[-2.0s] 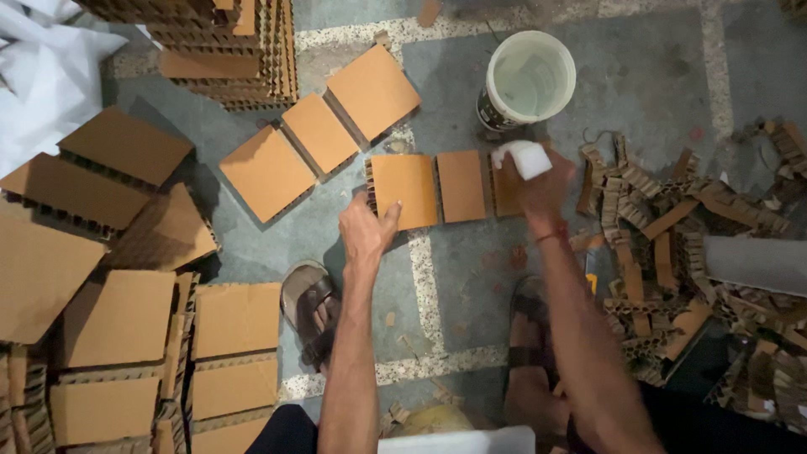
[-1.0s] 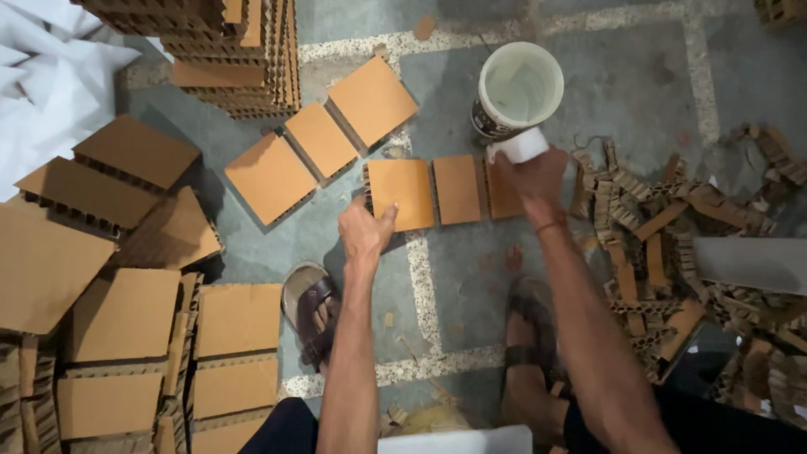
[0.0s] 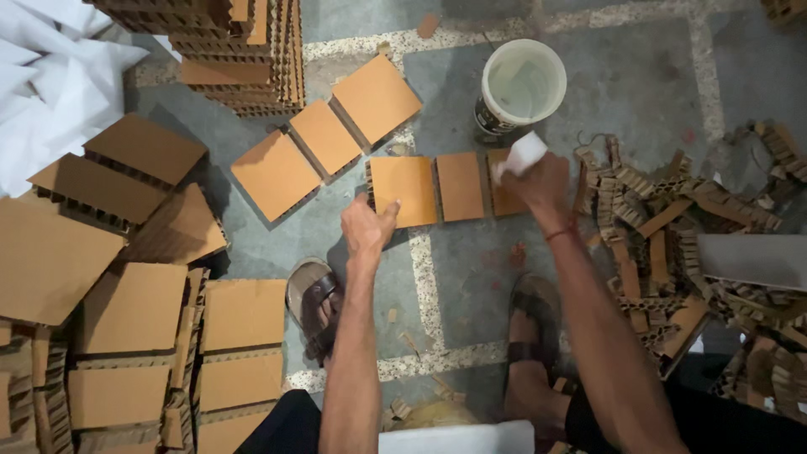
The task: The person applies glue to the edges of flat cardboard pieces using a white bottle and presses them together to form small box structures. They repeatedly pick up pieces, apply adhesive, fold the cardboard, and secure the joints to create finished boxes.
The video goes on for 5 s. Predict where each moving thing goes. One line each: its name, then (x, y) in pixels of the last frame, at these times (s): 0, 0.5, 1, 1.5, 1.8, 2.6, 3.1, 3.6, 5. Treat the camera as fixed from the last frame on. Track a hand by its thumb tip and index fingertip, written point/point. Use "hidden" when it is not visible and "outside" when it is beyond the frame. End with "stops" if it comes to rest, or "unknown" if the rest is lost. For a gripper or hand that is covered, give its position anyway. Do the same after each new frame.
white foam strip applicator: (522, 155) (727, 245) outside (748, 211) (634, 90) (583, 11) (596, 98) (493, 194) (460, 174)
three-panel honeycomb cardboard strip: (460, 187) (471, 168) (788, 34) (585, 81) stops
three-panel honeycomb cardboard strip: (325, 136) (325, 136) (325, 136) (326, 123) (325, 128) (321, 125) (373, 193) (376, 194) (387, 197)
left hand: (395, 204)/(373, 206) (441, 180)/(407, 158) (754, 31)/outside (359, 131)/(309, 103) (324, 157)/(272, 122) (350, 156)/(312, 95) (391, 234)/(374, 153) (397, 232)/(370, 153) (404, 239)/(385, 154)
right hand: (501, 169)/(517, 162) (696, 210)/(698, 204) outside (699, 172)/(711, 174) (585, 97)/(612, 82) (554, 36)/(575, 18) (591, 94)/(588, 100) (481, 196)/(487, 191) (440, 177)/(453, 169)

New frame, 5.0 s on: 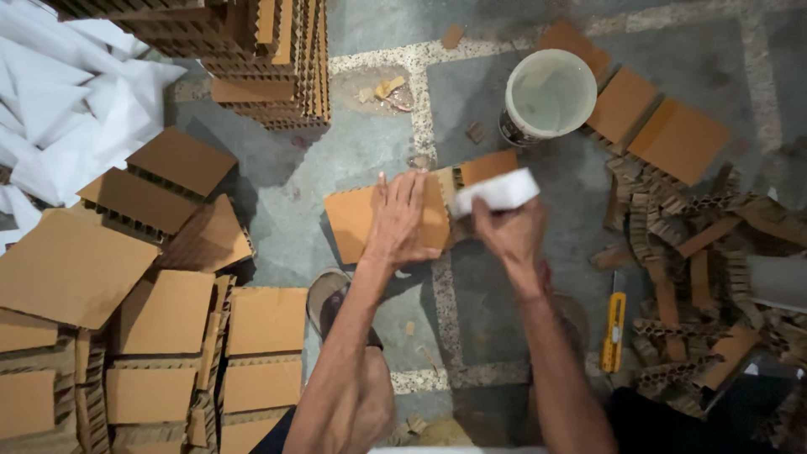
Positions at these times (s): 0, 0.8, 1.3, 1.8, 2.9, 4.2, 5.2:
white foam strip applicator: (497, 193) (500, 159) (515, 210) (504, 224) (594, 65) (491, 225) (462, 164)
three-panel honeycomb cardboard strip: (420, 212) (429, 216) (430, 210) (430, 209) (427, 207) (436, 190) (443, 217)
left hand: (437, 254)/(419, 170) (439, 257)/(426, 171) (439, 255)/(423, 171) (441, 254)/(427, 169) (366, 234)/(323, 230) (366, 209)/(370, 222) (370, 216)/(369, 223)
right hand: (475, 196)/(489, 187) (479, 164)/(488, 157) (498, 225)/(510, 208) (486, 235)/(496, 214) (578, 96)/(592, 80) (476, 230)/(486, 218) (443, 177)/(455, 167)

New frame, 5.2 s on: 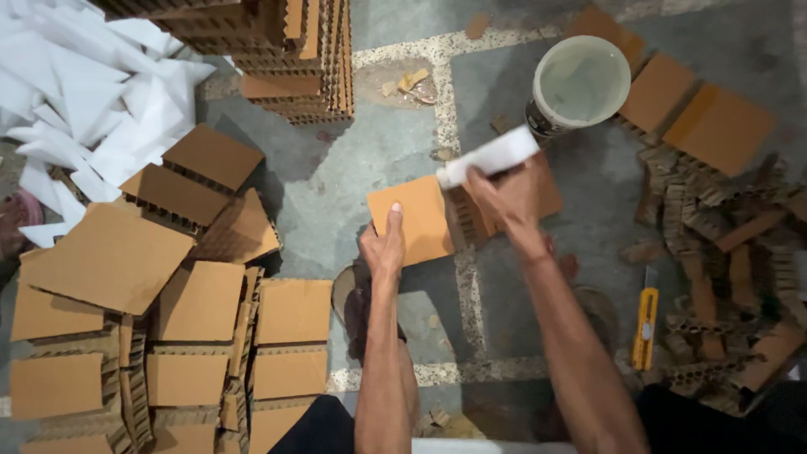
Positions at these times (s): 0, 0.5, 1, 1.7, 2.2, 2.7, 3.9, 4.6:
white foam strip applicator: (489, 158) (500, 196) (498, 226) (513, 232) (499, 249) (630, 60) (564, 194) (505, 147)
left hand: (396, 209)/(394, 216) (393, 210)/(397, 217) (398, 211)/(399, 217) (397, 212)/(406, 219) (398, 212)/(400, 219) (404, 216)/(384, 218) (411, 215)/(385, 224) (411, 216)/(389, 225)
right hand: (470, 170)/(482, 160) (485, 209)/(494, 189) (484, 235)/(495, 222) (496, 249)/(507, 228) (484, 260)/(496, 237) (612, 84)/(628, 63) (543, 204)/(561, 194) (494, 150)/(498, 143)

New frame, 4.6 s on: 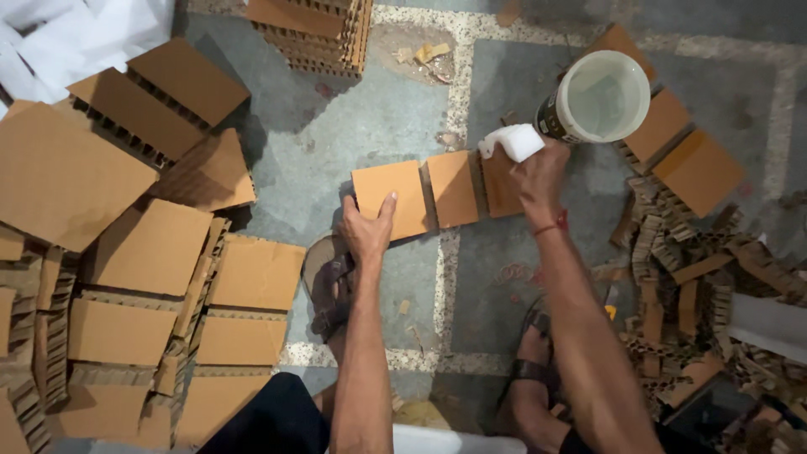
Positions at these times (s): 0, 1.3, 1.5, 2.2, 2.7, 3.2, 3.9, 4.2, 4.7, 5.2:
white foam strip applicator: (512, 141) (430, 189) (419, 155) (436, 157) (463, 226) (513, 144) (522, 142) (555, 223) (587, 226) (582, 218)
three-panel honeycomb cardboard strip: (453, 189) (452, 186) (450, 189) (452, 191) (449, 188) (453, 190) (452, 189) (450, 189) (423, 69) (477, 34)
left hand: (394, 194)/(365, 199) (383, 200)/(363, 203) (383, 200)/(361, 201) (382, 197)/(352, 198) (382, 202)/(358, 202) (384, 201)/(352, 200) (384, 199)/(363, 200) (380, 192)/(361, 190) (369, 130)/(374, 132) (158, 145)/(165, 155)
right hand: (500, 141)/(505, 136) (410, 186)/(423, 181) (403, 159)/(418, 159) (409, 167)/(424, 163) (441, 236)/(455, 223) (493, 163)/(506, 150) (500, 163)/(515, 150) (525, 236)/(533, 229) (548, 225)/(557, 231) (537, 218)/(547, 220)

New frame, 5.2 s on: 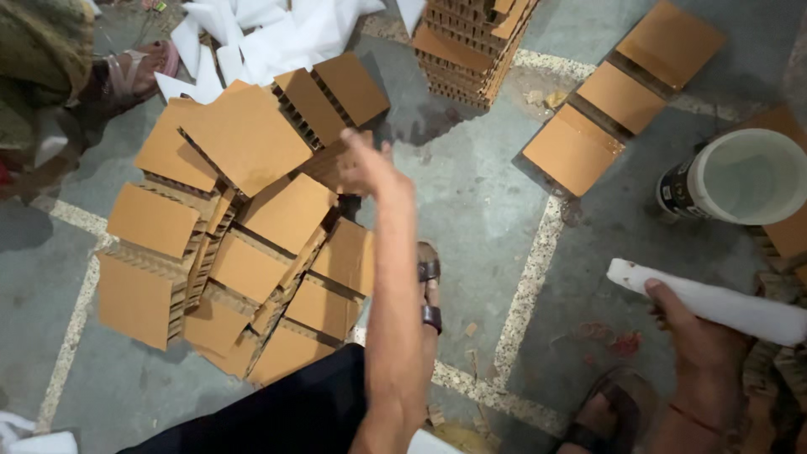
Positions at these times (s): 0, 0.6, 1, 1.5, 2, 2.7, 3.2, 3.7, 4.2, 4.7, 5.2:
white foam strip applicator: (709, 301) outside outside outside outside (716, 245) (673, 239) (727, 253) (688, 241) (681, 234) (695, 246)
three-panel honeycomb cardboard strip: (310, 107) (440, 142) (526, 255) (531, 248) (555, 246) (605, 261) (609, 269) (616, 269) (611, 270) (605, 273) (611, 282)
left hand: (350, 130)/(346, 140) (397, 184)/(387, 175) (475, 242)/(477, 239) (516, 263)/(483, 230) (531, 256)/(513, 232) (582, 276)/(580, 243) (586, 278)/(587, 252) (582, 277)/(586, 247) (577, 277)/(582, 247) (574, 281)/(577, 251) (573, 283)/(582, 256)
right hand: (654, 286)/(664, 293) (789, 297)/outside outside outside outside (678, 252)/(679, 232) (634, 240)/(630, 224) (702, 266)/(693, 235) (667, 258)/(663, 226) (653, 256)/(648, 219) (681, 271)/(670, 230)

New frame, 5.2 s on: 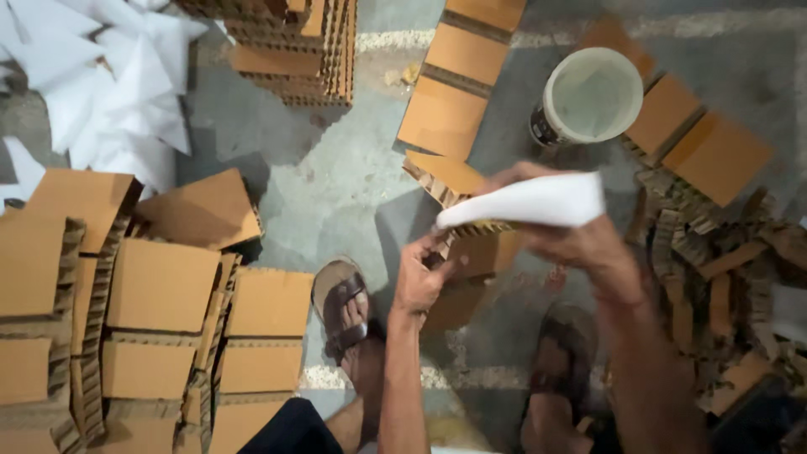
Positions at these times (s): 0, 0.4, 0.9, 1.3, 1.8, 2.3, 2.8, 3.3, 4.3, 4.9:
white foam strip applicator: (523, 202) (576, 193) (688, 82) (607, 74) (682, 87) (556, 224) (493, 207) (541, 230) (534, 199) (514, 211)
three-panel honeycomb cardboard strip: (483, 250) (473, 250) (451, 233) (440, 223) (463, 212) (481, 192) (466, 185) (476, 195) (467, 183) (459, 178)
left hand: (460, 256)/(461, 224) (454, 253)/(454, 221) (439, 222)/(429, 191) (431, 262)/(383, 215) (427, 238)/(414, 217) (436, 229)/(436, 204) (434, 239)/(397, 181) (433, 233)/(378, 173) (425, 233)/(371, 170) (412, 228)/(363, 168)
right hand: (520, 231)/(497, 193) (561, 205)/(555, 185) (650, 95)/(673, 79) (593, 100)/(619, 78) (673, 87)/(670, 94) (537, 239)/(546, 214) (465, 219)/(473, 198) (521, 248)/(532, 227) (505, 223)/(517, 194) (495, 230)/(501, 207)

